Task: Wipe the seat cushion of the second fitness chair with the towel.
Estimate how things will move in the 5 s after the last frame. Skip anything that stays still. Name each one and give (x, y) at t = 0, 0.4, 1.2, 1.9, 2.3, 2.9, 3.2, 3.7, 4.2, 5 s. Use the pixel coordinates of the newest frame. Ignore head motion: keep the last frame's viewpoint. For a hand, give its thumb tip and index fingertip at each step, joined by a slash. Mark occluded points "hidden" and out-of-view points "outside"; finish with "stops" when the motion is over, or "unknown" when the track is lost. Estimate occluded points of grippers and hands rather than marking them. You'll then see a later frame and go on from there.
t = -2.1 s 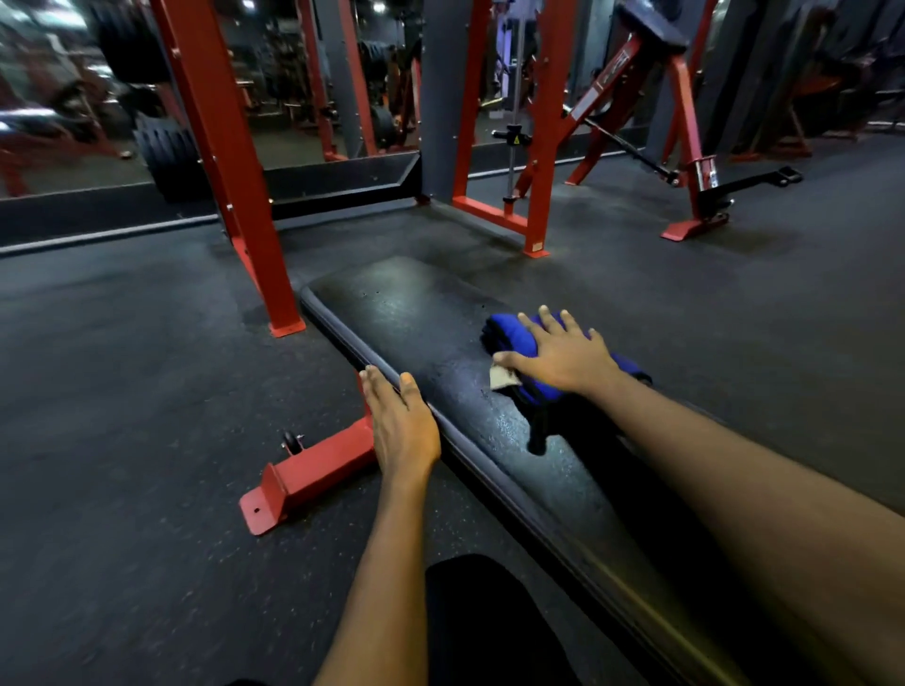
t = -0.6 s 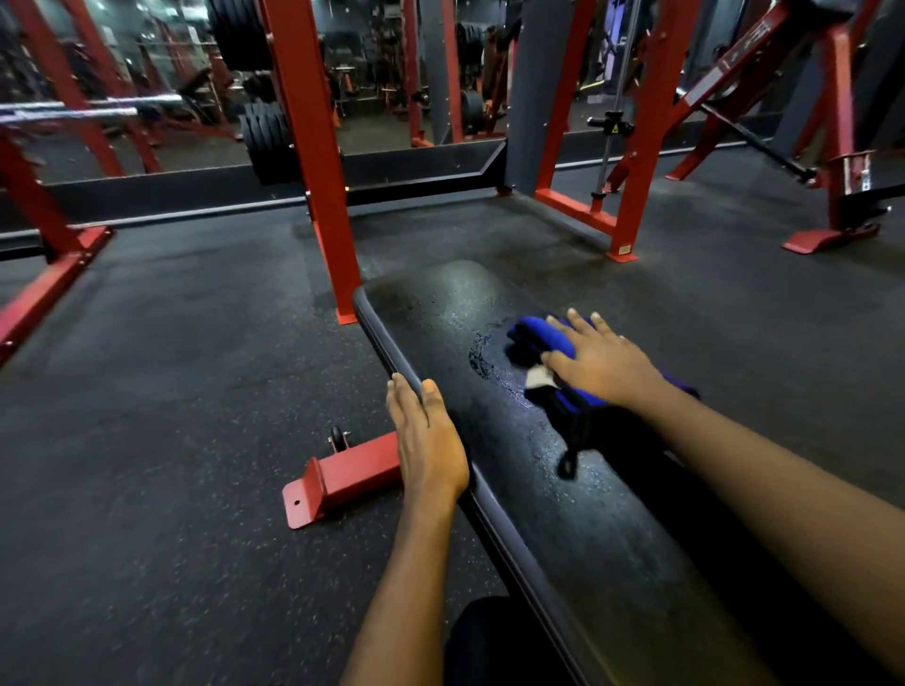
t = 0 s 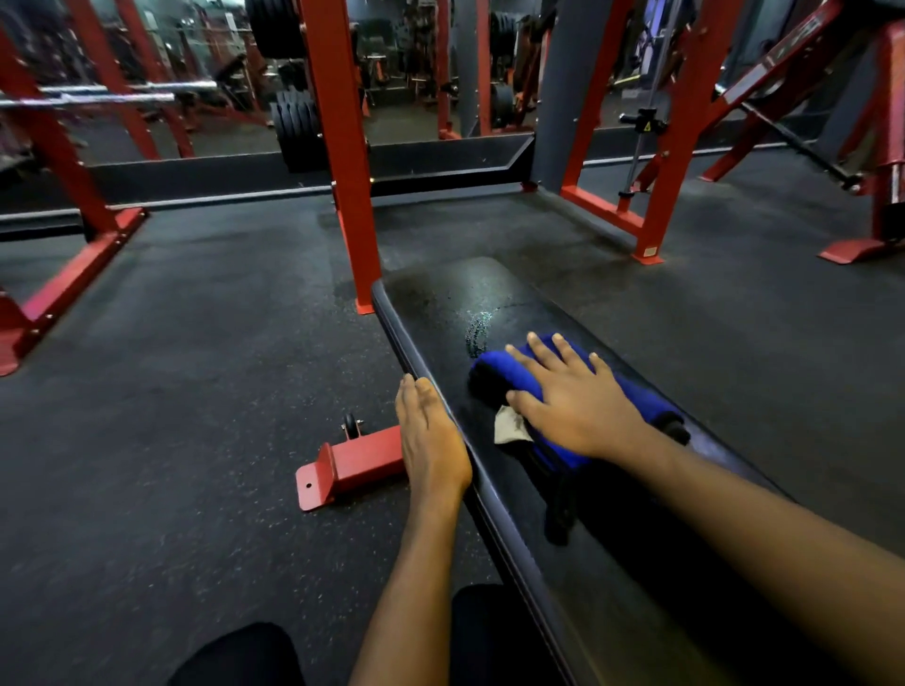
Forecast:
blue towel with black trim: (563, 400) (524, 392) (528, 481) (499, 438) (491, 354) (504, 374) (570, 373) (552, 332) (536, 318) (499, 288)
left hand: (420, 386)/(407, 374) (385, 381)/(414, 376) (348, 385)/(383, 376) (360, 357)/(373, 346) (388, 345)/(387, 336) (396, 348)/(387, 337) (377, 338)/(391, 337) (395, 324)/(373, 312) (381, 283)/(366, 278) (380, 288)/(366, 281)
right hand: (511, 392)/(512, 343) (473, 386)/(478, 337) (458, 476)/(470, 398) (438, 435)/(455, 372) (445, 343)/(463, 307) (455, 360)/(477, 319) (534, 348)/(564, 317) (510, 316)/(535, 284) (503, 305)/(508, 275) (474, 276)/(480, 255)

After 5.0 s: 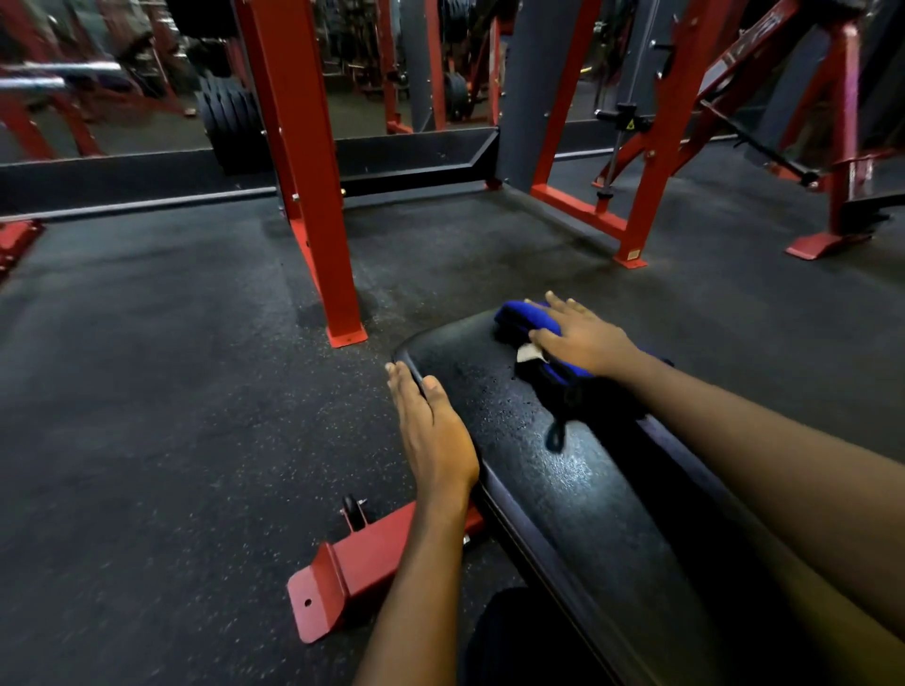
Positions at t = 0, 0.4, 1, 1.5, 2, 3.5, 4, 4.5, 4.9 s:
blue towel with black trim: (563, 351) (551, 341) (511, 327) (468, 357) (477, 391) (493, 411) (504, 428) (475, 387) (515, 326)
left hand: (426, 379)/(395, 361) (426, 380)/(395, 361) (424, 377)/(389, 364) (364, 402)/(355, 382) (344, 406)/(337, 390) (342, 427)/(379, 404) (325, 444)/(360, 419) (374, 413)/(382, 390) (415, 368)/(387, 367)
right hand: (531, 337)/(529, 305) (522, 332)/(519, 299) (468, 315)/(479, 288) (419, 357)/(418, 318) (421, 405)/(413, 345) (435, 406)/(425, 353) (444, 426)/(432, 367) (430, 384)/(422, 334) (488, 322)/(496, 296)

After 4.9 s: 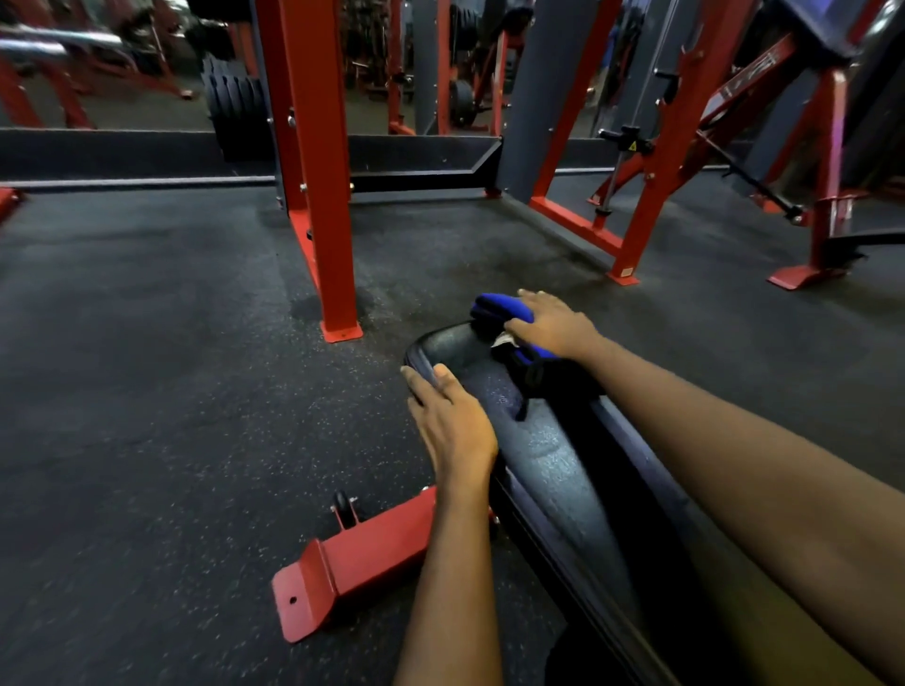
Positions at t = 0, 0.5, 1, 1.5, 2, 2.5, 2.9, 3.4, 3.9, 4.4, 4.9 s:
blue towel with black trim: (530, 332) (570, 344) (647, 443) (556, 358) (550, 401) (610, 501) outside (741, 681) (613, 439) outside outside
left hand: (438, 366)/(406, 364) (434, 369)/(401, 362) (442, 374)/(409, 368) (426, 314)/(420, 334) (432, 307)/(430, 330) (471, 336)/(474, 328) (506, 371)/(515, 349) (498, 368)/(510, 349) (469, 363)/(483, 336) (589, 498)/(606, 491) (739, 638)/(739, 607)
right hand: (506, 326)/(511, 302) (547, 336)/(544, 303) (598, 426)/(588, 374) (523, 348)/(518, 311) (511, 367)/(538, 336) (564, 445)/(612, 410) (884, 621)/outside (680, 591)/(709, 520) (569, 407)/(593, 372) (797, 670)/(871, 634) outside

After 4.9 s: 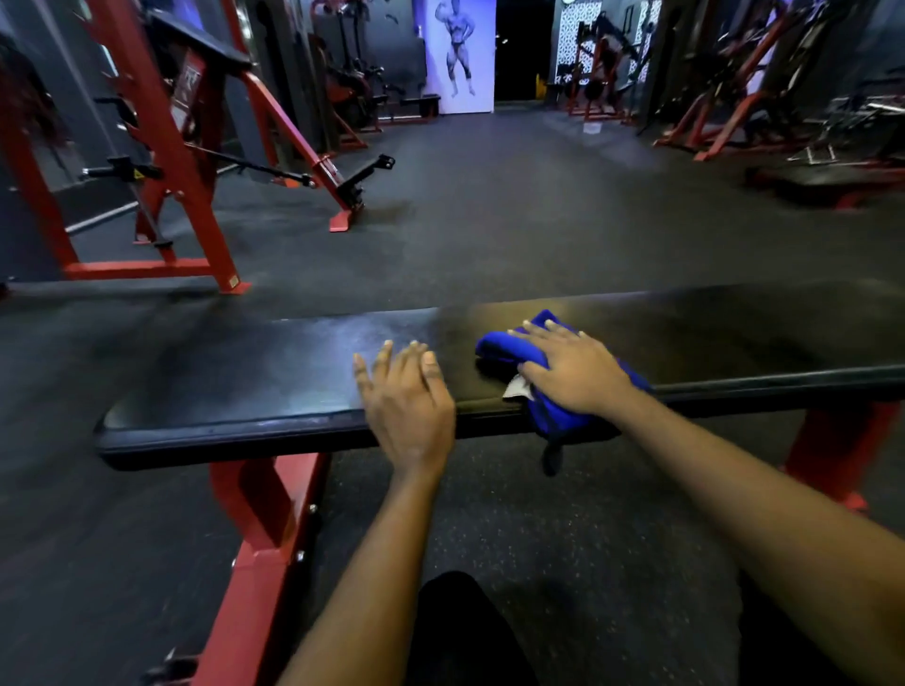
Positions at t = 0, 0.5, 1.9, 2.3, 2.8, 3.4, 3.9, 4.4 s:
blue towel with black trim: (559, 376) (646, 332) (516, 336) (527, 381) (469, 308) (469, 304) (367, 319) (292, 322)
left hand: (420, 358)/(419, 356) (464, 363)/(453, 353) (387, 375)/(358, 357) (364, 375)/(337, 363) (332, 361)/(313, 363) (332, 361)/(319, 360) (259, 357)/(251, 363) (125, 370)/(122, 376)
right hand: (522, 366)/(512, 330) (625, 324)/(622, 295) (484, 332)/(468, 305) (495, 382)/(462, 347) (440, 302)/(448, 301) (440, 299)/(452, 303) (340, 309)/(356, 310) (252, 305)/(272, 313)

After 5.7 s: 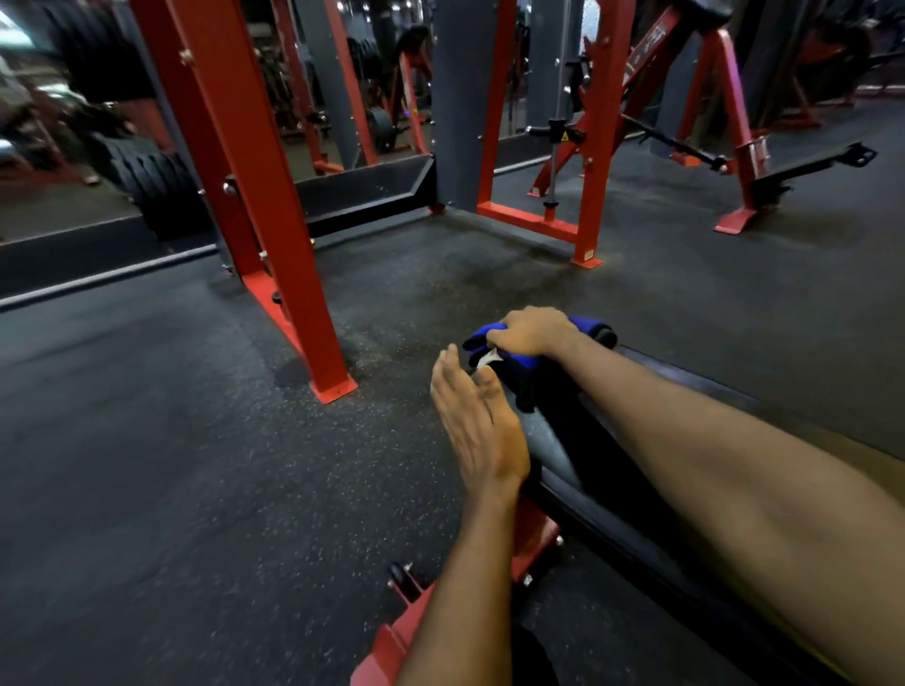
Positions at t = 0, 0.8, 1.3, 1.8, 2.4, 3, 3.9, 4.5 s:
blue towel with black trim: (530, 347) (482, 404) (486, 421) (522, 457) (475, 403) (676, 579) outside outside
left hand: (479, 366)/(449, 345) (341, 426)/(357, 405) (322, 434)/(349, 412) (332, 463)/(356, 436) (329, 500)/(344, 463) (405, 456)/(413, 430) (684, 472)/(670, 445) outside
right hand: (490, 335)/(501, 337) (428, 417)/(426, 397) (436, 451)/(430, 431) (463, 495)/(456, 468) (431, 416)/(426, 391) (630, 645)/(577, 562) outside/(864, 625) outside

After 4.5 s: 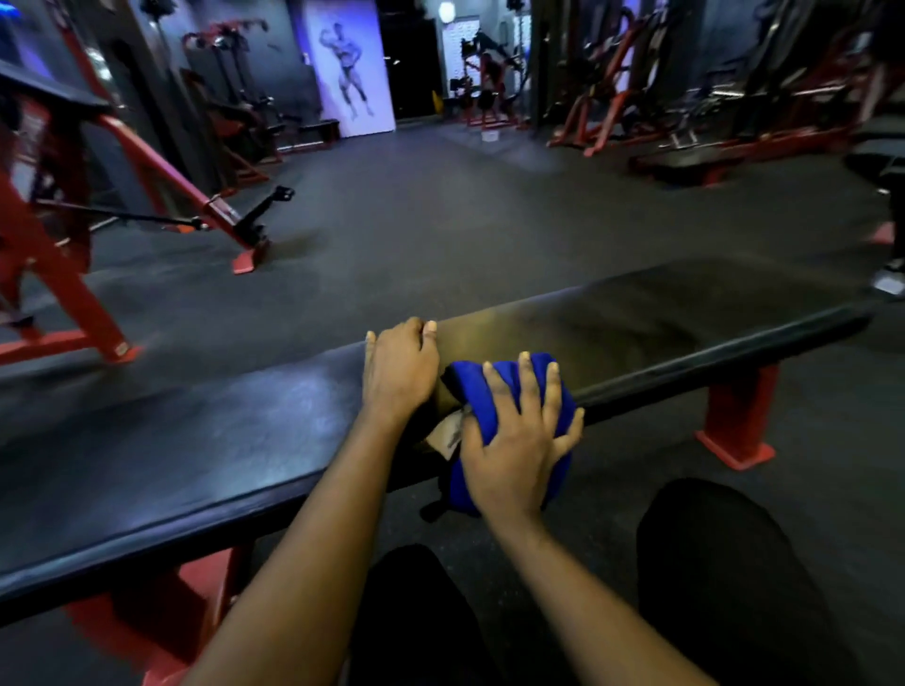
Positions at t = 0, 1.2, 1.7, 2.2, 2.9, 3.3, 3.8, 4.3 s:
blue towel with black trim: (506, 424) (709, 330) (652, 310) (638, 298) (787, 320) (797, 325) (837, 307) (791, 269)
left hand: (423, 324)/(426, 346) (533, 278)/(507, 299) (520, 286)/(501, 305) (519, 283)/(498, 300) (620, 271)/(593, 286) (630, 266)/(594, 282) (632, 259)/(590, 284) (637, 254)/(606, 280)
right hand: (467, 418)/(485, 369) (667, 305)/(676, 280) (607, 290)/(615, 272) (597, 282)/(601, 265) (766, 299)/(796, 279) (770, 302)/(826, 290) (847, 281)/(879, 288) (769, 242)/(783, 256)

